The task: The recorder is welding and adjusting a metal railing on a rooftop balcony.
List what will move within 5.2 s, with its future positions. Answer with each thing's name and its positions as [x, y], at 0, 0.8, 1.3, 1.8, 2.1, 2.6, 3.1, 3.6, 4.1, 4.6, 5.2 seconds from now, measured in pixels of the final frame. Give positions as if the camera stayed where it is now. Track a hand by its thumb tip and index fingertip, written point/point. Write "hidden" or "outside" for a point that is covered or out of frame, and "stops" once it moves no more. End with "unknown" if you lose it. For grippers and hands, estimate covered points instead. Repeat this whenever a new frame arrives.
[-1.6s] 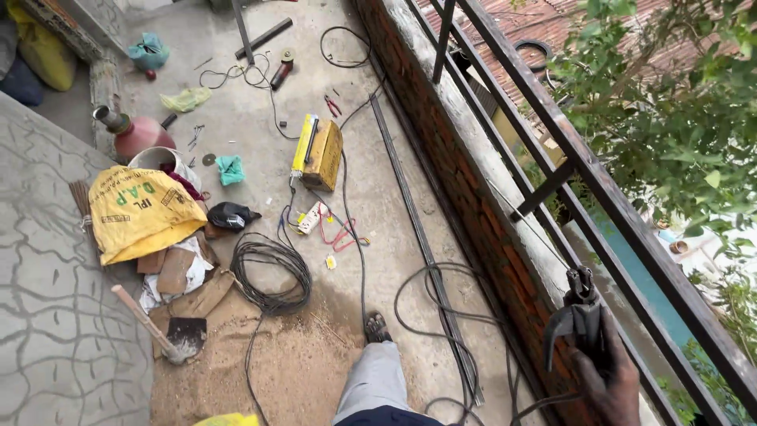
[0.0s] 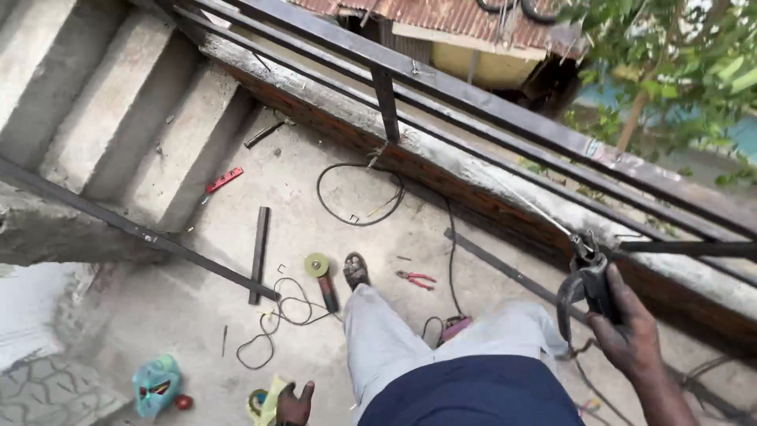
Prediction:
welding electrode holder with rod: [594, 279] hidden hidden [483, 279] [423, 239] [386, 227] [387, 215] [414, 234] [403, 206] [368, 218] [361, 213]
left hand: [312, 384]/[295, 381] [337, 157]/[320, 127] [341, 120]/[342, 87] [342, 109]/[345, 86] [342, 109]/[342, 87] [341, 102]/[342, 80] [339, 100]/[341, 75] [340, 103]/[342, 75] [341, 102]/[344, 73] [342, 98]/[346, 79] [346, 100]/[340, 92]

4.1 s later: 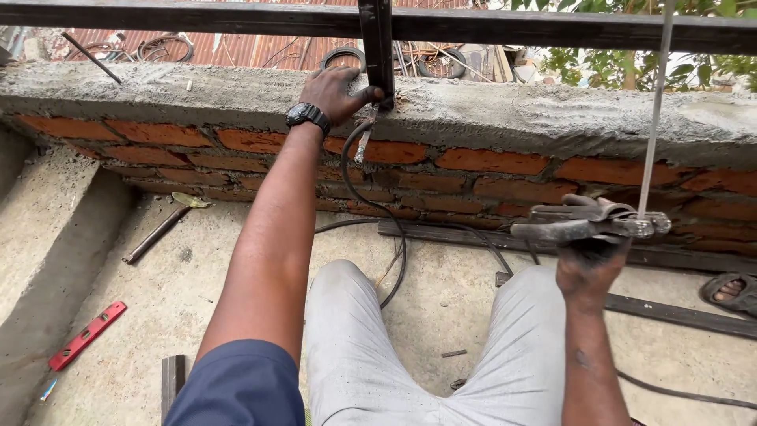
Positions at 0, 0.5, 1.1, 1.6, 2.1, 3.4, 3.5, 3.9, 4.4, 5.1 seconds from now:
welding electrode holder with rod: [591, 225] [505, 277] [507, 268] [504, 266] [504, 263] [484, 214] [481, 222] [479, 223] [467, 219] [470, 218]
left hand: [379, 96]/[359, 68] [380, 91]/[364, 78] [387, 94]/[363, 95] [360, 78]/[362, 73] [359, 73]/[357, 83] [376, 76]/[373, 88] [375, 80]/[369, 94] [351, 78]/[343, 96] [353, 74]/[343, 90] [349, 80]/[340, 98]
right hand: [563, 234]/[597, 210] [489, 292]/[500, 269] [519, 277]/[515, 241] [473, 287]/[504, 245] [476, 282]/[500, 246] [455, 236]/[490, 197] [450, 243]/[488, 201] [442, 247]/[477, 205] [430, 244]/[465, 206] [439, 246]/[470, 207]

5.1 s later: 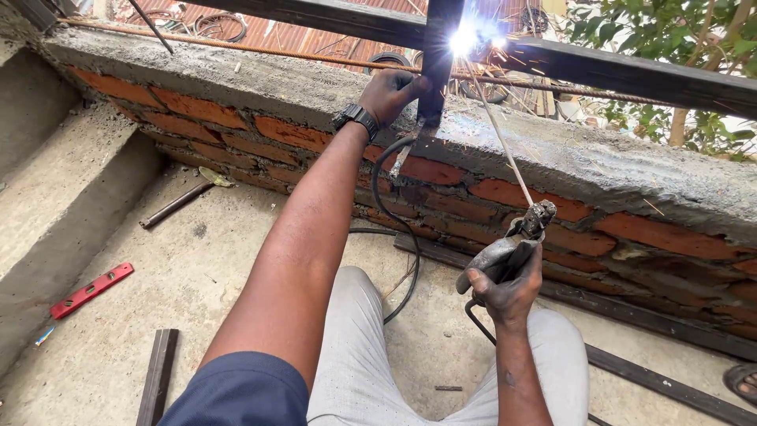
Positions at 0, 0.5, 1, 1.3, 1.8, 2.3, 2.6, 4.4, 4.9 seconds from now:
welding electrode holder with rod: [509, 252] [537, 248] [542, 245] [555, 260] [535, 262] [528, 258] [528, 259] [628, 330] [631, 313]
short metal rod piece: [448, 388] [448, 388] [448, 388] [448, 388] [448, 388] [448, 388] [448, 388] [448, 388] [451, 297]
left hand: [428, 84]/[411, 100] [438, 83]/[422, 97] [439, 89]/[413, 107] [445, 90]/[424, 107] [441, 87]/[412, 107] [437, 90]/[409, 112] [437, 94]/[408, 116] unknown
right hand: [470, 270]/[510, 240] [514, 262]/[538, 221] [527, 259]/[544, 222] [530, 278]/[561, 237] [508, 279]/[536, 242] [504, 276]/[528, 243] [504, 276]/[527, 241] [664, 366]/[656, 317] [612, 312]/[666, 287]

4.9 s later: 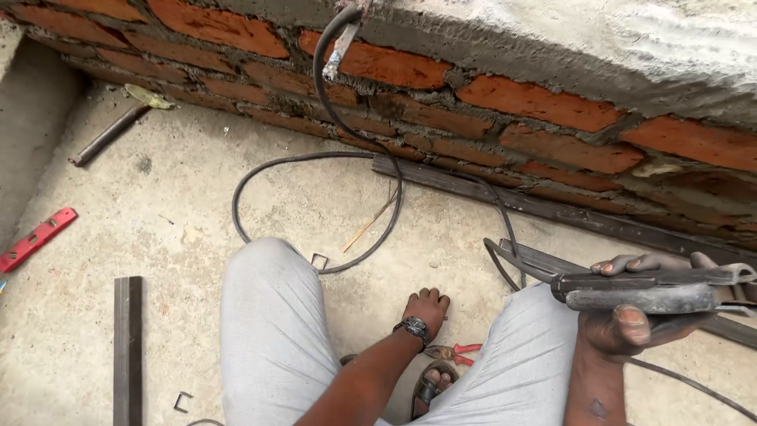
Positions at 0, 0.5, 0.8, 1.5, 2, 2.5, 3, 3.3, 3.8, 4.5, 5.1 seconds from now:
welding electrode holder with rod: [651, 291] [641, 279] [666, 300] [654, 311] [642, 302] [634, 301] [612, 290] [609, 293] [624, 297] [627, 323] [583, 303]
short metal rod piece: [454, 254] [461, 129] [469, 5] hidden hidden hidden hidden hidden [557, 69] outside outside
left hand: [436, 319]/[439, 304] [446, 268]/[447, 263] [461, 29]/[453, 31] outside outside outside outside outside [518, 82]/[516, 78] outside outside
right hand: [630, 292]/[695, 263] [619, 282]/[682, 256] [628, 307]/[694, 272] [604, 320]/[673, 275] [594, 317]/[660, 266] [589, 316]/[651, 263] [570, 304]/[621, 261] [574, 306]/[613, 269] [583, 311]/[635, 266] [586, 326]/[647, 292] [539, 311]/[584, 283]

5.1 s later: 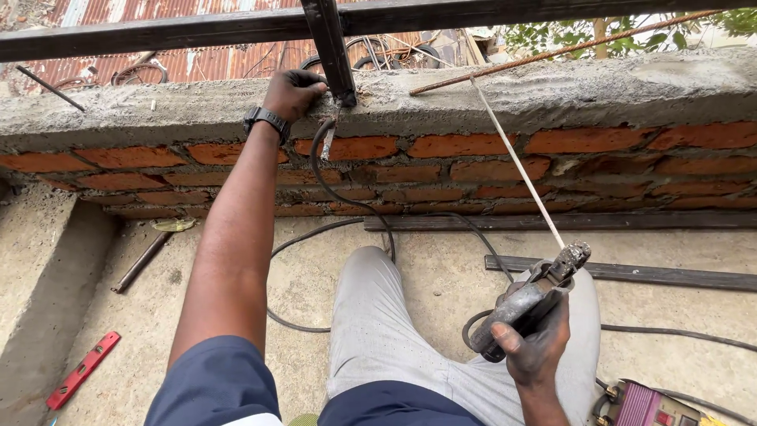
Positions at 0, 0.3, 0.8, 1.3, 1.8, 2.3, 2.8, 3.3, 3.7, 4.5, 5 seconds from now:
welding electrode holder with rod: [528, 302] [512, 301] [489, 239] [472, 225] [467, 216] [476, 218] [479, 226] [479, 226] [479, 229] [472, 232] [471, 234]
short metal rod piece: [324, 86] [324, 93] [329, 101] [332, 103] [332, 103] [330, 106] stops
left hand: [322, 85]/[323, 81] [324, 96]/[323, 90] [326, 101]/[329, 95] [333, 102]/[333, 99] [333, 106]/[331, 103] [331, 108]/[333, 108] [331, 110]/[333, 111] [330, 108]/[331, 107] [327, 108]/[329, 109] [330, 109]/[325, 103] [331, 108]/[331, 107]
right hand: [496, 322]/[526, 285] [485, 316]/[510, 287] [447, 268]/[494, 210] [431, 257]/[494, 191] [429, 252]/[488, 184] [440, 242]/[478, 196] [464, 232]/[469, 212] [476, 226]/[469, 214] [470, 233]/[469, 216] [458, 237]/[460, 222] [457, 239]/[459, 222]

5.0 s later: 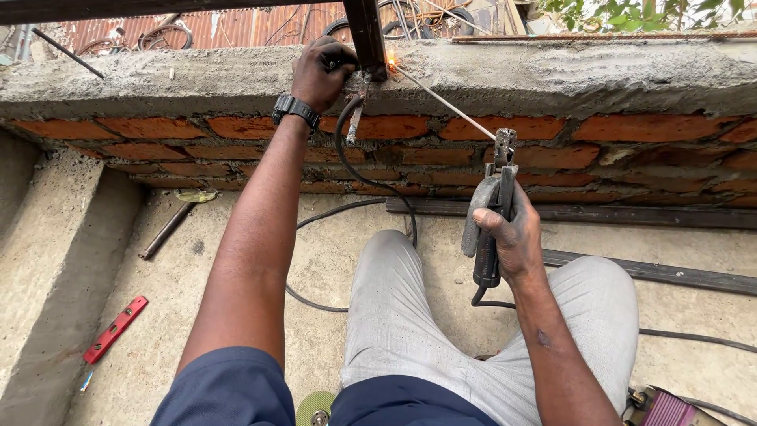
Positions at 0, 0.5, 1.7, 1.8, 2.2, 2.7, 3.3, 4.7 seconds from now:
welding electrode holder with rod: [496, 206] [494, 206] [516, 201] [526, 194] [516, 201] [514, 201] [513, 200] [508, 197]
left hand: [354, 64]/[354, 62] [354, 67]/[351, 66] [353, 68]/[352, 67] [353, 68]/[352, 68] [341, 68]/[346, 71] [327, 66]/[338, 75] [325, 63]/[337, 75] [322, 59]/[335, 70]
right hand: [480, 212]/[484, 192] [476, 212]/[483, 192] [505, 206]/[507, 187] [515, 200]/[517, 179] [508, 208]/[509, 188] [505, 209]/[504, 186] [510, 204]/[501, 188] [505, 199]/[495, 185]

